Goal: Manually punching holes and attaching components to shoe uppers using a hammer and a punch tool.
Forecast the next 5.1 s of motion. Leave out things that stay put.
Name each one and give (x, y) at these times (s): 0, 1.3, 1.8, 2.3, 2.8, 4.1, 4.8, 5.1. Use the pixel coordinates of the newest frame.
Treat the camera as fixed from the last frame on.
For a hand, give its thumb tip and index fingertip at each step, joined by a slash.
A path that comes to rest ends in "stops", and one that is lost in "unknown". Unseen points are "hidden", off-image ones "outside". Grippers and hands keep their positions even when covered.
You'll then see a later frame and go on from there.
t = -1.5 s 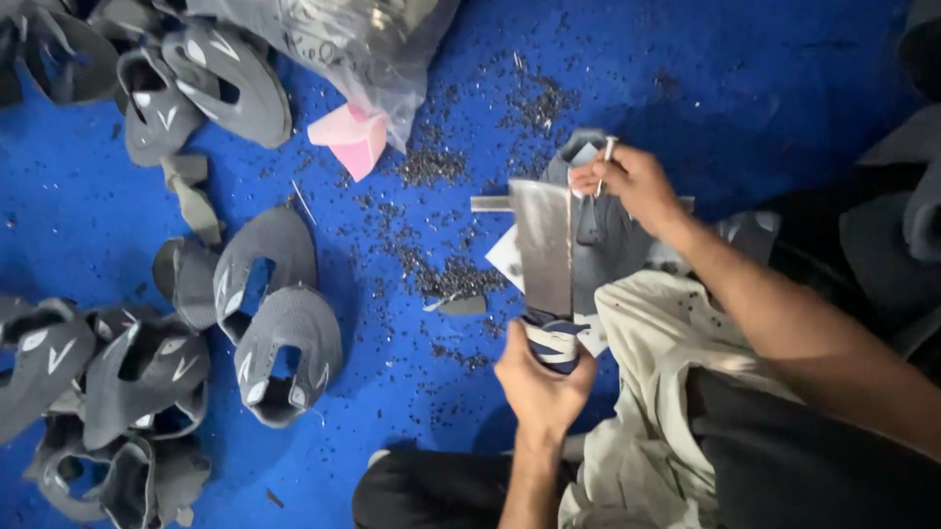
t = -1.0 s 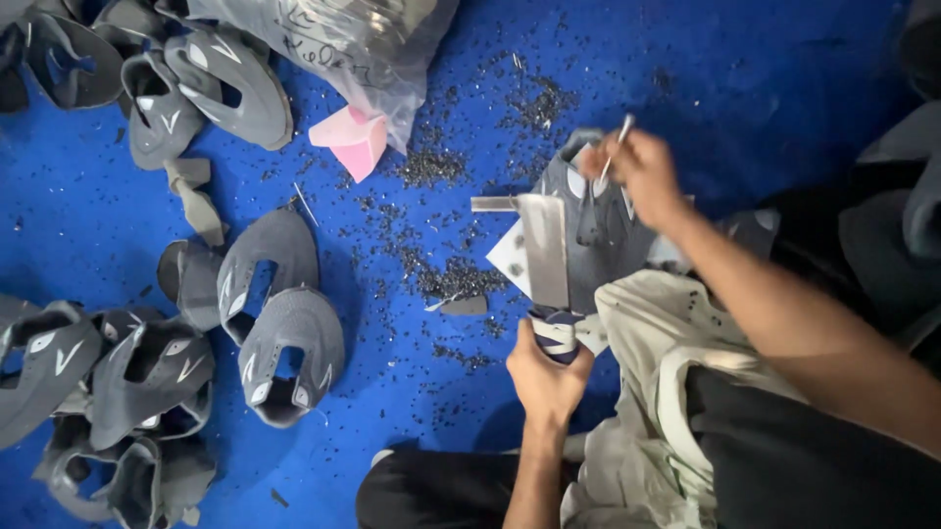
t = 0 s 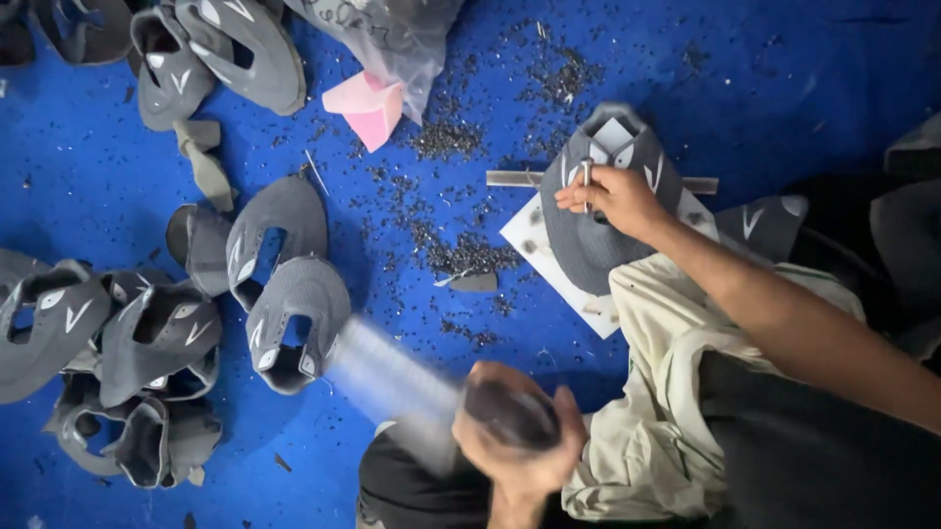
flat metal bar hammer with wrapped handle: (448, 404) (565, 270) (572, 256) (529, 314) (552, 395) stops
thin metal hole punch: (587, 185) hidden hidden (603, 140) (719, 132) hidden hidden hidden
gray shoe upper: hidden hidden hidden hidden hidden hidden (620, 61) (609, 185)
left hand: (567, 385)/(518, 361) (577, 303)/(550, 295) (583, 300)/(552, 291) (576, 272)/(554, 272) (555, 356)/(510, 324) (567, 303)/(549, 278) (570, 114)/(598, 61) (562, 250)/(594, 223)
right hand: (577, 190)/(569, 192) (586, 176)/(576, 174) (585, 178)/(581, 171) (600, 136)/(590, 140) (684, 133)/(683, 127) unknown

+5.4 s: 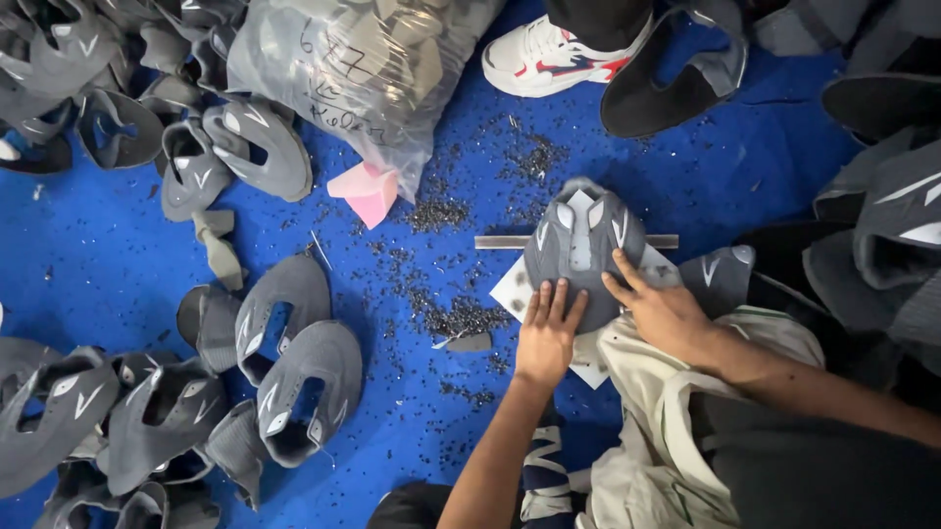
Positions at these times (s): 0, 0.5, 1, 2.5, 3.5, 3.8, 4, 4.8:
flat metal bar hammer with wrapped handle: (545, 456) (545, 456) (545, 456) (545, 456) (545, 456) (545, 456) (545, 456) (541, 427)
left hand: (568, 325)/(582, 292) (572, 327)/(573, 299) (537, 263)/(510, 259) (606, 353)/(602, 330) (525, 277)/(506, 271) (573, 331)/(565, 293) (589, 344)/(585, 309) (566, 464)/(519, 428)
right hand: (641, 311)/(607, 277) (639, 280)/(622, 265) (621, 261)/(648, 226) (687, 350)/(677, 336) (618, 256)/(644, 229) (620, 287)/(598, 255) (631, 301)/(601, 271) (585, 249)/(582, 250)

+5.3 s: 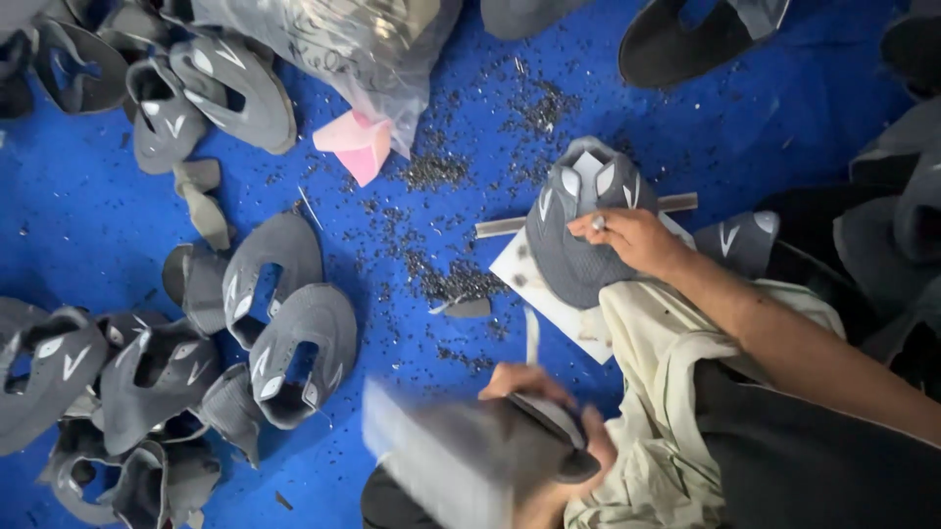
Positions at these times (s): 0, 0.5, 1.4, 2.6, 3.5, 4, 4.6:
flat metal bar hammer with wrapped handle: (485, 448) (571, 304) (494, 371) hidden (455, 431) (420, 430) (484, 387)
thin metal hole punch: (598, 226) (607, 190) (606, 175) (610, 149) (564, 208) (567, 192) (570, 189)
left hand: (597, 399)/(534, 362) (582, 370)/(556, 365) (577, 360)/(540, 354) (586, 331)/(541, 321) (554, 379)/(511, 373) (552, 341)/(521, 337) (559, 328)/(530, 323)
right hand: (598, 232)/(584, 230) (598, 189)/(590, 192) (596, 186)/(586, 186) (603, 150)/(598, 155) (560, 218)/(553, 218) (560, 197)/(556, 200) (564, 196)/(558, 194)

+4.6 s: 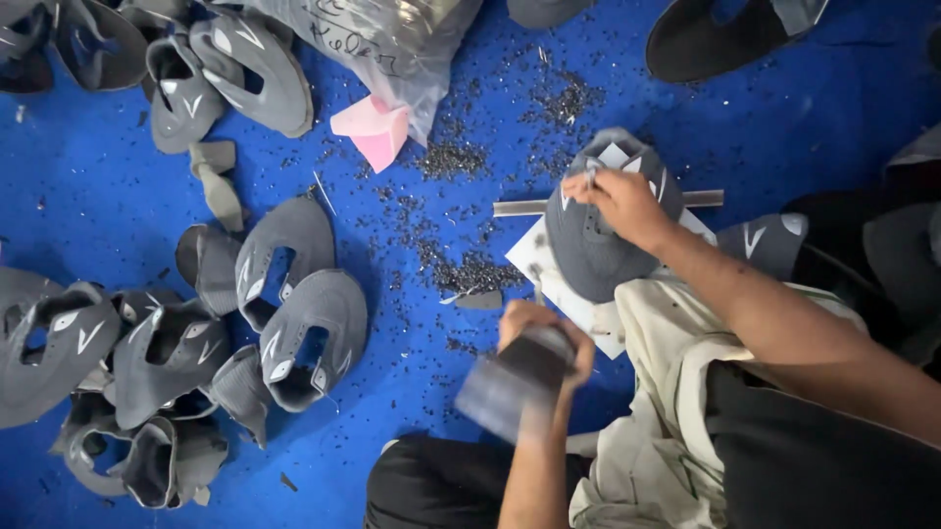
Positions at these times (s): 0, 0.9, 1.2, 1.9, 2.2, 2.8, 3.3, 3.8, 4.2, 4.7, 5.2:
flat metal bar hammer with wrapped handle: (522, 379) (511, 252) (567, 235) (582, 308) (589, 339) (589, 339) (589, 339) (589, 339) (569, 379) hidden (652, 266)
thin metal hole punch: (591, 181) (604, 126) (597, 157) (689, 95) hidden hidden hidden hidden (625, 198) (614, 216) (623, 188)
gray shoe upper: (612, 217) (612, 217) (612, 217) (596, 142) hidden hidden hidden hidden hidden hidden hidden
gray shoe upper: (728, 32) (728, 32) (728, 32) (728, 32) outside (612, 177) (617, 202) (618, 206) stops
left hand: (576, 322)/(546, 316) (576, 314)/(537, 299) (583, 281)/(544, 254) (548, 164)/(516, 158) (486, 283)/(488, 276) (573, 165)/(560, 154) (567, 280)/(601, 252) (606, 328)/(609, 285) (569, 431)/(525, 387) (596, 392)/(543, 361) (596, 370)/(568, 360)
right hand: (585, 188)/(578, 185) (597, 117)/(590, 130) (592, 154)/(584, 146) (665, 102)/(667, 92) outside (644, 180)/(650, 145) (672, 245)/(631, 204) (663, 244)/(638, 220) (615, 208)/(609, 209) (615, 222)/(594, 217) (621, 182)/(613, 188)

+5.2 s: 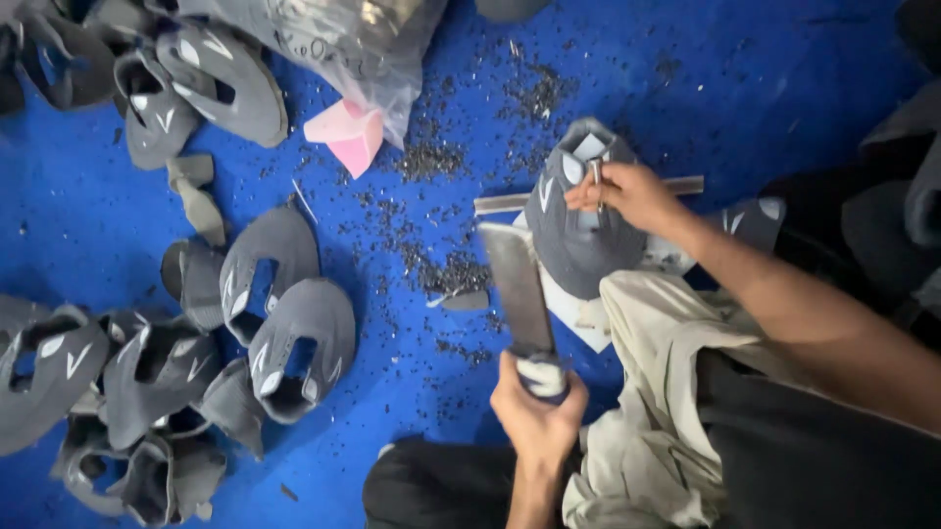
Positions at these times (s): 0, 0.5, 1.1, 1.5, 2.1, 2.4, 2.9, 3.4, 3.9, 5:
flat metal bar hammer with wrapped handle: (525, 316) (557, 280) (539, 274) (556, 267) (560, 252) (489, 320) (537, 285) (543, 273) (545, 268) (520, 301)
thin metal hole punch: (597, 184) (606, 165) (617, 142) (614, 140) (610, 137) (561, 182) hidden hidden hidden (592, 134)
left hand: (572, 372)/(545, 363) (587, 334)/(558, 321) (580, 335)/(552, 322) (586, 321)/(558, 305) (587, 310)/(555, 288) (547, 364)/(519, 362) (562, 338)/(532, 325) (563, 324)/(531, 317) (565, 321)/(538, 314) (555, 353)/(527, 336)
right hand: (594, 177)/(587, 184) (601, 189)/(592, 186) (597, 155)/(587, 163) (590, 164)/(580, 165) (605, 146)/(591, 139) (563, 183)/(555, 186) (563, 215)/(544, 210) (562, 200)/(550, 193) (561, 197)/(549, 191) (586, 139)/(576, 141)

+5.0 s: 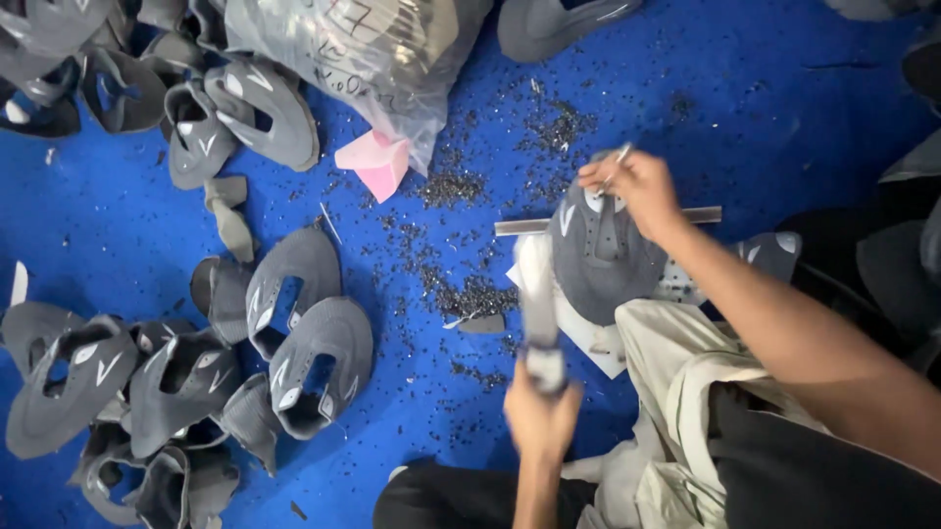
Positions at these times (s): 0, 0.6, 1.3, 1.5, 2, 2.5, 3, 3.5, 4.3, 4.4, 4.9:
flat metal bar hammer with wrapped handle: (540, 323) (543, 363) (548, 408) stops
thin metal hole punch: (613, 166) (705, 150) hidden hidden hidden hidden hidden hidden (706, 229) (710, 222) (694, 204)
gray shoe upper: (607, 242) (509, 148) (227, 382) stops
gray shoe upper: (559, 22) (559, 22) (643, 100) (626, 199) (581, 165) (612, 167) (614, 240) (600, 250) (610, 256) (613, 243) (608, 251)
left hand: (574, 376)/(546, 358) (523, 196)/(505, 177) (624, 107)/(615, 107) (603, 222)/(603, 211) (553, 252)/(536, 234) (569, 214)/(597, 177) (571, 297)/(589, 273) (593, 343)/(606, 294) (568, 293)/(526, 268) (567, 290)/(526, 265) (564, 271)/(518, 243)
right hand: (607, 170)/(598, 172) (678, 153)/(667, 152) (679, 179)/(692, 132) (680, 260)/(675, 212) (669, 241)/(683, 212) (670, 201)/(635, 163) (664, 302)/(634, 268) (664, 309)/(622, 276) (702, 227)/(695, 210) (705, 232)/(699, 219) (677, 208)/(668, 202)

